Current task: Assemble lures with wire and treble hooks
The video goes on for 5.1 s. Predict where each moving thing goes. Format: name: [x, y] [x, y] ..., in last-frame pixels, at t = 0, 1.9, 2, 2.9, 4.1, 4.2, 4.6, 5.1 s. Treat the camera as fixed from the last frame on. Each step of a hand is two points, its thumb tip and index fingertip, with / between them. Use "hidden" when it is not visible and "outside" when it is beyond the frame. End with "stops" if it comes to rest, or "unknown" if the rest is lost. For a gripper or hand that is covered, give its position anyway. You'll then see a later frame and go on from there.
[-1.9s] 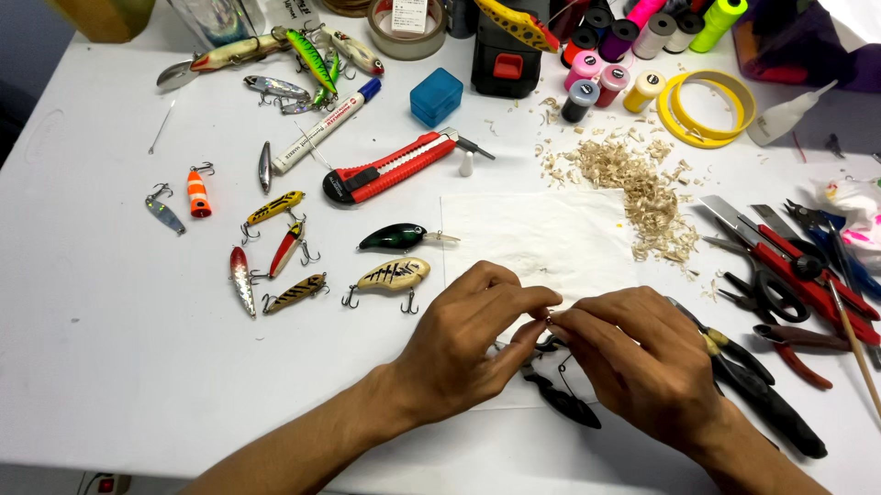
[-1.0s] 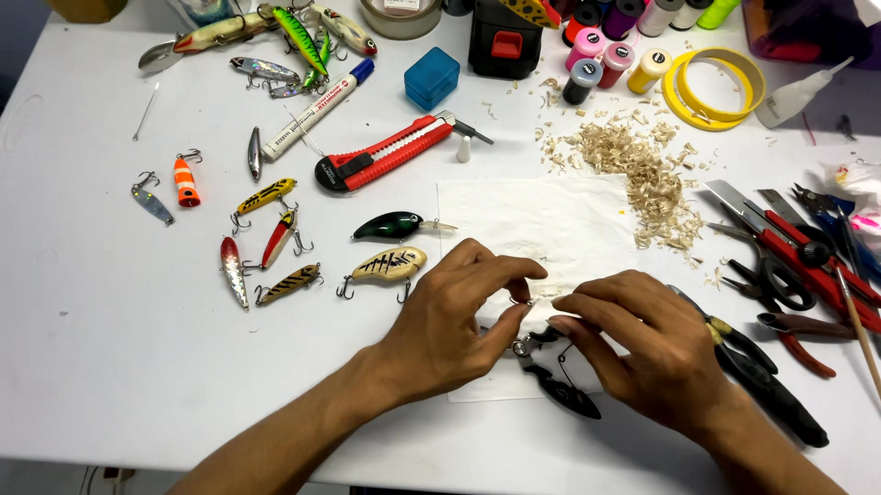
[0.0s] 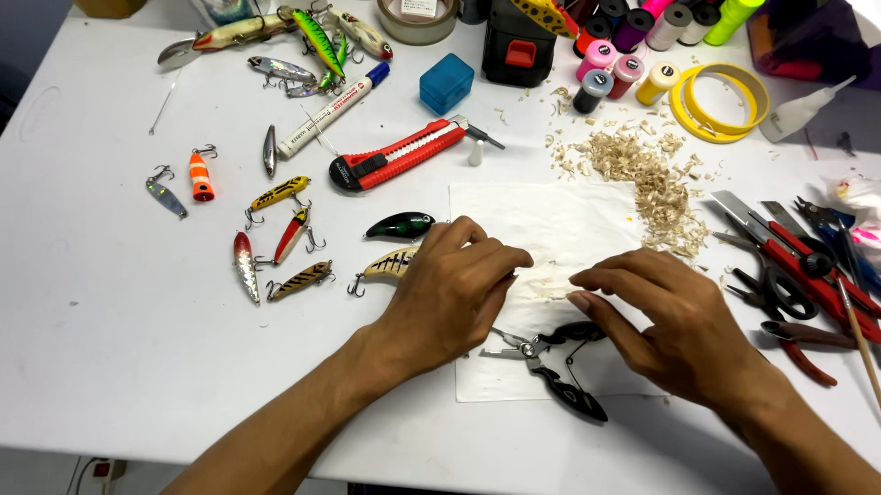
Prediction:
yellow black-spotted lure on a wire: [541, 14] hidden hidden [536, 237] [550, 270] [553, 277] [563, 286] [556, 281]
left hand: [504, 277]/[525, 261] [512, 263]/[511, 249] [521, 258]/[514, 243] [540, 272]/[552, 259] [541, 271]/[560, 273] [545, 278]/[567, 276] [554, 292]/[573, 287] [548, 282]/[569, 281]

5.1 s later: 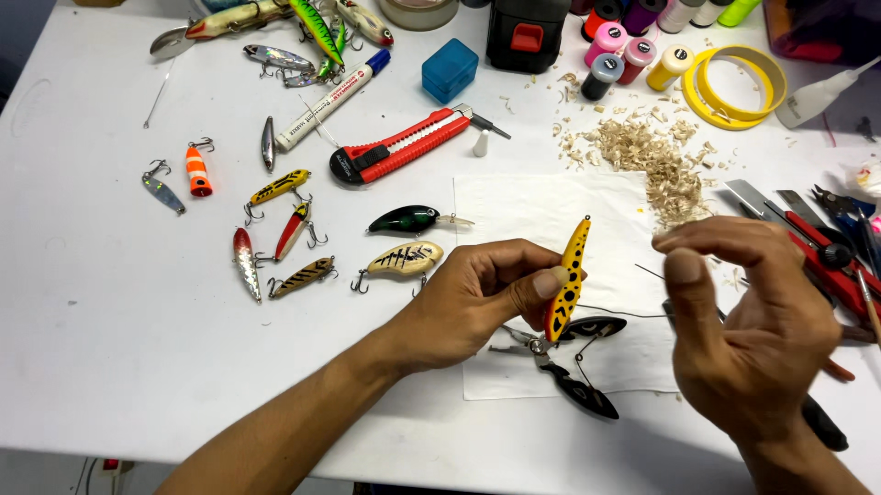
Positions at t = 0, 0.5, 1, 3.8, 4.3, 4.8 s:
yellow black-spotted lure on a wire: [567, 279] [555, 258] [548, 275] [527, 212] [551, 223] [583, 252]
crumpled pink-stained white tissue: [866, 183] [866, 183] [866, 183] [866, 183] outside outside
left hand: [558, 280]/[579, 278] [544, 259]/[560, 269] [547, 259]/[569, 246] [500, 237]/[508, 229] [522, 246]/[532, 238] [550, 269]/[554, 268]
right hand: [682, 250]/[675, 247] [666, 276]/[649, 242] [629, 330]/[581, 328] unknown

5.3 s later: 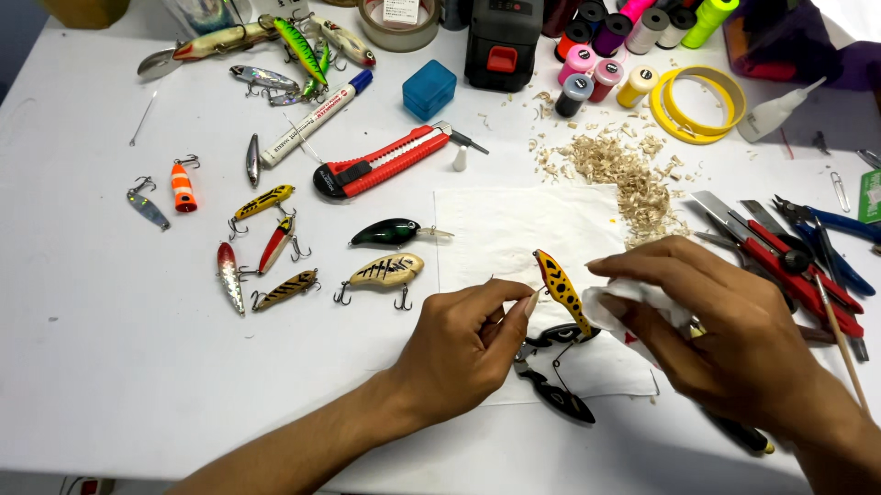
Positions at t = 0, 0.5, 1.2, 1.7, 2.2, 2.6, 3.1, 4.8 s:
yellow black-spotted lure on a wire: [562, 292] [568, 298] [569, 299] [573, 304] [571, 299] [577, 309] [557, 276] [521, 228]
crumpled pink-stained white tissue: [630, 308] [622, 285] [625, 277] [622, 278] [638, 273] [619, 267] [659, 294] [853, 230]
left hand: [529, 306]/[532, 303] [536, 317]/[545, 306] [532, 314]/[541, 300] [535, 316]/[546, 301] [531, 312]/[542, 298] [534, 318]/[545, 303] [523, 291]/[528, 283] [487, 237]/[487, 227]
right hand: [616, 303]/[599, 268] [579, 290]/[590, 263] [590, 289]/[604, 250] [577, 287]/[592, 271] [604, 276]/[618, 248] [569, 287]/[591, 250] [628, 313]/[632, 275] unknown

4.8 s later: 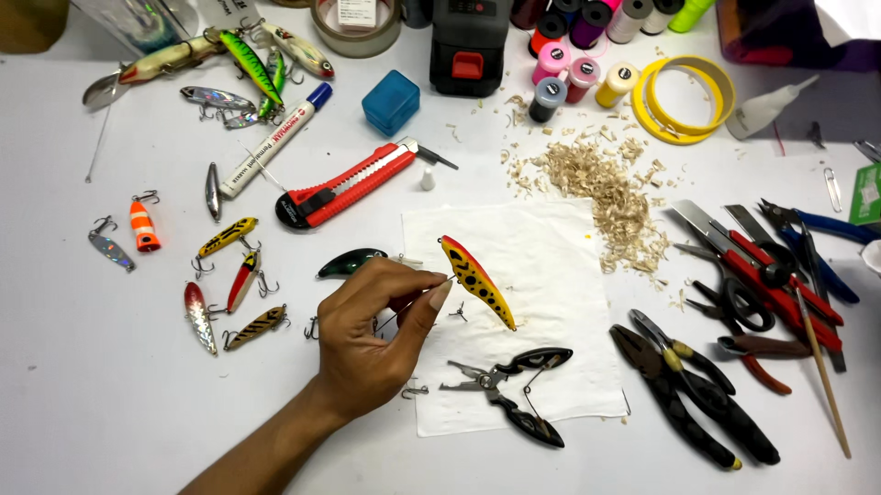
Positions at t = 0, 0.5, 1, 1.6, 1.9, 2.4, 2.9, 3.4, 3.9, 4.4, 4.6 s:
yellow black-spotted lure on a wire: [476, 281] [471, 253] [462, 229] [481, 245] [461, 229] [475, 235] [466, 226] [432, 209] [391, 212] [397, 210] [417, 181]
left hand: [442, 292]/[441, 280] [433, 262]/[441, 267] [431, 256]/[438, 266] [444, 266]/[442, 248] [443, 262]/[442, 271] [445, 266]/[449, 275] [423, 259]/[438, 265] [395, 255]/[415, 261] [397, 262]/[418, 266] [439, 331]/[426, 241] [493, 385]/[502, 347]

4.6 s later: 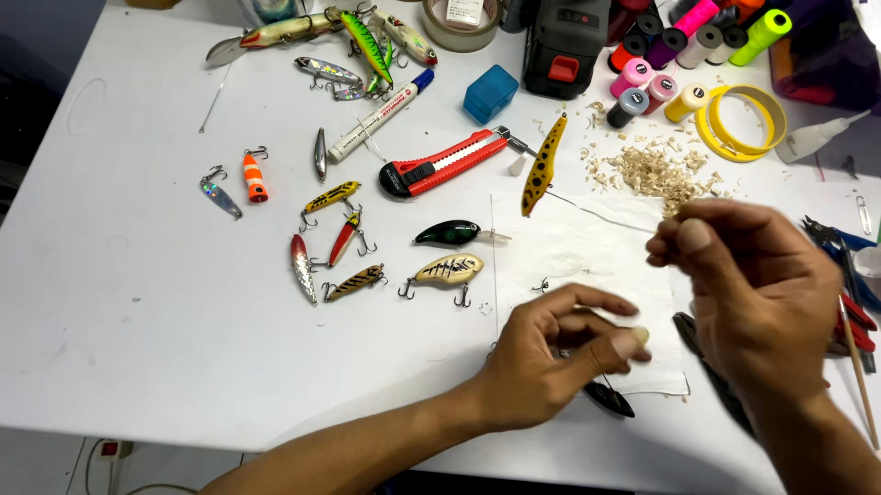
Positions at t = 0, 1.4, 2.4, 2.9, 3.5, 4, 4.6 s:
yellow black-spotted lure on a wire: [544, 165] [648, 66] [611, 57] [633, 49] stops
left hand: [631, 342]/[626, 314] [645, 385]/[635, 383] [632, 360]/[623, 360] [560, 240]/[571, 246] [512, 196]/[496, 256] [521, 244]/[498, 287] [432, 340]/[425, 368]
right hand: [690, 228]/[690, 210] outside outside [773, 138]/[775, 134] [769, 265]/[771, 257] [680, 299]/[675, 289] [656, 338]/[653, 326]

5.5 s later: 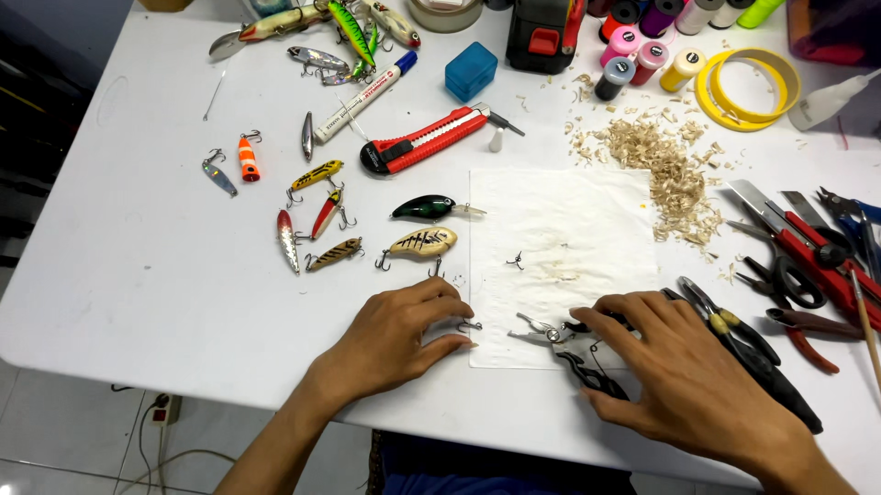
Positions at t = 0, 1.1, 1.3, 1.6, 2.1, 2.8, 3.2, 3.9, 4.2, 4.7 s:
metal treble hook: [515, 261] [537, 234] [564, 215] [565, 211] [551, 223] [556, 220] [557, 219] [553, 228] [559, 235] [562, 246]
metal treble hook: [468, 325] [482, 245] [515, 231] [526, 213] [511, 214] [511, 214] hidden hidden hidden hidden
left hand: [468, 341]/[468, 318] [466, 242]/[476, 238] [496, 226]/[508, 223] [515, 212]/[526, 197] [540, 223]/[548, 212] [539, 230]/[547, 213] [540, 223]/[548, 218] [541, 235]/[542, 232] [550, 238]/[558, 219] [550, 252]/[576, 211]
right hand: [584, 396]/[575, 316] [552, 241]/[541, 225] [573, 223]/[570, 208] [576, 217]/[575, 202] [556, 229]/[560, 211] [574, 220]/[579, 199] [579, 216]/[580, 197] [569, 221]/[571, 199] [572, 230]/[576, 213] [568, 236]/[568, 226]

